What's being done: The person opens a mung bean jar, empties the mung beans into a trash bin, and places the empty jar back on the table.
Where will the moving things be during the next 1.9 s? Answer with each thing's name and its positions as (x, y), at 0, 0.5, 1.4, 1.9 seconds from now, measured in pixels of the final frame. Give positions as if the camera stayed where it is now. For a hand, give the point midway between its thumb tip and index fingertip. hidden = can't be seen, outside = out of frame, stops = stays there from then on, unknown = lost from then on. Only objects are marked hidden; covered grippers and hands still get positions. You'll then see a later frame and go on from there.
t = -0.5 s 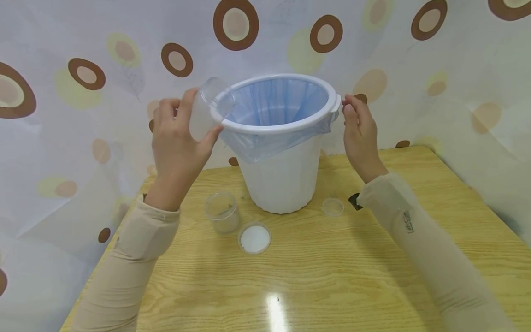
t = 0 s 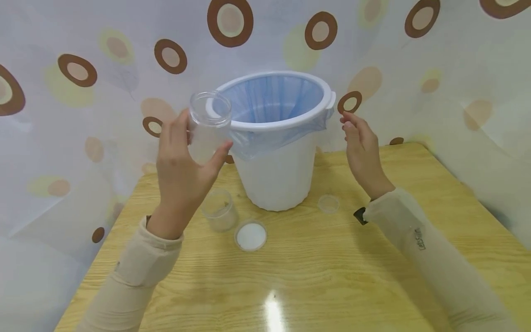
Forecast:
tall clear plastic jar: (208, 130) (237, 162) (290, 201) (294, 201)
left hand: (220, 129) (249, 158) (297, 194) (301, 196)
right hand: (349, 119) (348, 145) (342, 163) (341, 169)

